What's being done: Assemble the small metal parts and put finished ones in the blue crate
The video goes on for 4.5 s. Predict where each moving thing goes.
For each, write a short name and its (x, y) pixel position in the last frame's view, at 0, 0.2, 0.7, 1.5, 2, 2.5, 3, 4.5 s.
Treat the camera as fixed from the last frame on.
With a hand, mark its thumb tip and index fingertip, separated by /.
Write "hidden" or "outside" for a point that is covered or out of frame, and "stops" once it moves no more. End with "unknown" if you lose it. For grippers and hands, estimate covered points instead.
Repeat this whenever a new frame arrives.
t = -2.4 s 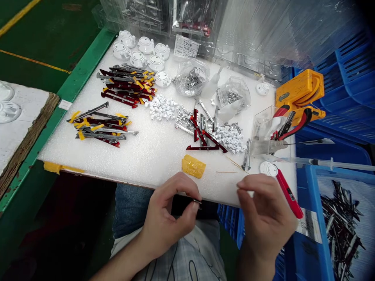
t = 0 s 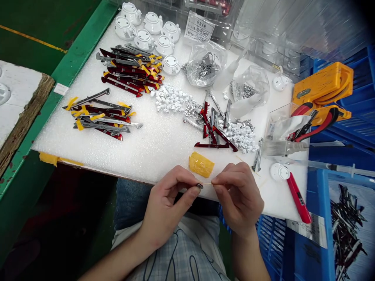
wooden toothpick: (209, 183) (209, 184) (208, 184) (208, 185) (211, 184) (207, 185) (206, 185) (231, 167)
left hand: (202, 183)/(198, 194) (200, 184)/(198, 194) (201, 185)/(199, 194) (199, 184)/(199, 190) (203, 182)/(198, 190) (207, 182)/(199, 187) (201, 181)/(197, 185) (210, 183)/(201, 193)

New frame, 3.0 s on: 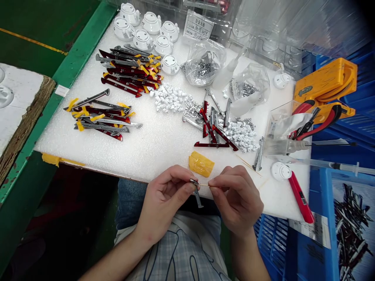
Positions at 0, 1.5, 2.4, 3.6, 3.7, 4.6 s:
dark red and silver metal assembly: (196, 190) (200, 190) (201, 190) (210, 204) (215, 206) (218, 219)
wooden toothpick: (206, 185) (231, 166) stops
long thin metal needle: (332, 144) hidden (244, 187) (342, 145) stops
left hand: (200, 181)/(196, 185) (210, 183)/(201, 193) (212, 184)/(203, 192) (207, 191)/(208, 196) (211, 195)/(212, 201) (220, 209)/(217, 228)

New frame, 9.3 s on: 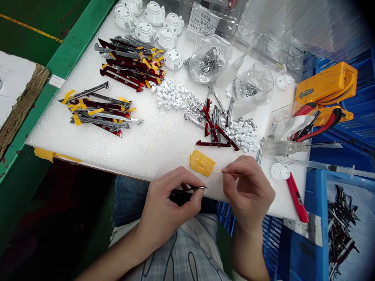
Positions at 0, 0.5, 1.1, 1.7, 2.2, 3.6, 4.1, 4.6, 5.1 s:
wooden toothpick: (220, 171) (215, 187) (215, 187) (214, 187) (229, 183) (234, 176) stops
long thin metal needle: (330, 147) (330, 147) (330, 147) (330, 147) (330, 147) (285, 189) (238, 183) (305, 181) (357, 152)
right hand: (220, 170)/(219, 175) (216, 183)/(216, 189) (217, 182)/(218, 189) (216, 183)/(216, 189) (230, 178)/(228, 184) outside/(335, 191) (288, 167)/(265, 179) outside/(348, 192) (356, 125)/(326, 135)

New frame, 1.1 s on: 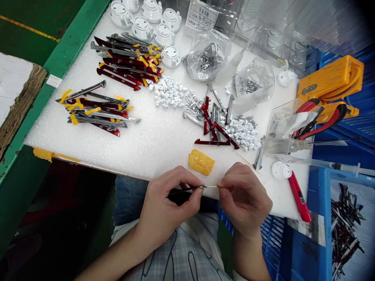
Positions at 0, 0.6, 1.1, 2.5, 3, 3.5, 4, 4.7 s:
dark red and silver metal assembly: (189, 188) (189, 188) (189, 189) (189, 188) (188, 189) (188, 188) (189, 188) (206, 209)
wooden toothpick: (213, 187) (212, 186) (228, 183) (233, 175) stops
long thin metal needle: (332, 144) (332, 144) (332, 144) (288, 188) (238, 182) (308, 179) (364, 149) (350, 148)
left hand: (194, 185)/(202, 196) (192, 185)/(200, 195) (192, 185)/(200, 194) (193, 184)/(202, 194) (193, 185)/(200, 196) (191, 185)/(199, 195) (193, 185)/(201, 196) (202, 204)/(214, 216)
right hand: (216, 181)/(216, 188) (215, 182)/(215, 188) (229, 177)/(227, 183) outside/(338, 190) (288, 166)/(265, 178) outside/(352, 191) (361, 121)/(329, 132) (204, 202)/(197, 212)

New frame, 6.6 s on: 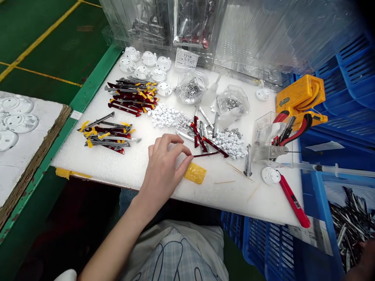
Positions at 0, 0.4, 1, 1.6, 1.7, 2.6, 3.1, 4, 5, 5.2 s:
red metal strip: (206, 154) (203, 157) (237, 214) (203, 204) (203, 208) (205, 216) (205, 213) (207, 214) (205, 218) (204, 218)
silver metal strip: hidden hidden (215, 221) (205, 204) (205, 210) (201, 218) (201, 216) (204, 215) (202, 219) (201, 219)
left hand: (185, 154)/(189, 157) (179, 164)/(184, 170) (220, 216)/(209, 222) (204, 199)/(205, 207) (206, 203)/(204, 210) (207, 211)/(203, 224) (205, 211)/(203, 223) (214, 212)/(208, 220) (216, 216)/(205, 227) (214, 213)/(201, 228)

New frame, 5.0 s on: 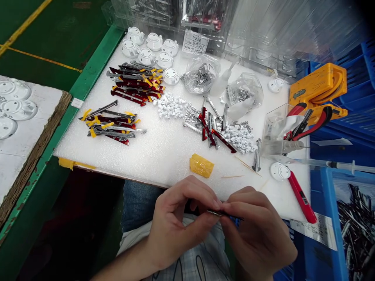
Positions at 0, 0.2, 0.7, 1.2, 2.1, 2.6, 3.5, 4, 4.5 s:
wooden toothpick: (232, 176) (232, 176) (232, 176) (240, 179) (205, 163) (211, 176) (204, 186) (205, 186) (227, 170)
red metal strip: (217, 212) (215, 213) (202, 199) (202, 197) (199, 193) (200, 191) stops
silver metal strip: (214, 214) (213, 213) (206, 202) (205, 199) (202, 195) (203, 194) stops
left hand: (236, 212)/(219, 222) (228, 208)/(215, 223) (199, 195)/(198, 201) (200, 194)/(200, 200) (199, 194)/(198, 198) (200, 191)/(200, 193) stops
right hand: (216, 207)/(218, 212) (215, 208)/(215, 213) (235, 178)/(233, 174) (237, 175)/(234, 180) (211, 163)/(205, 167) (219, 175)/(214, 179) (213, 185)/(208, 189) (214, 186)/(209, 190) (232, 169)/(228, 172)

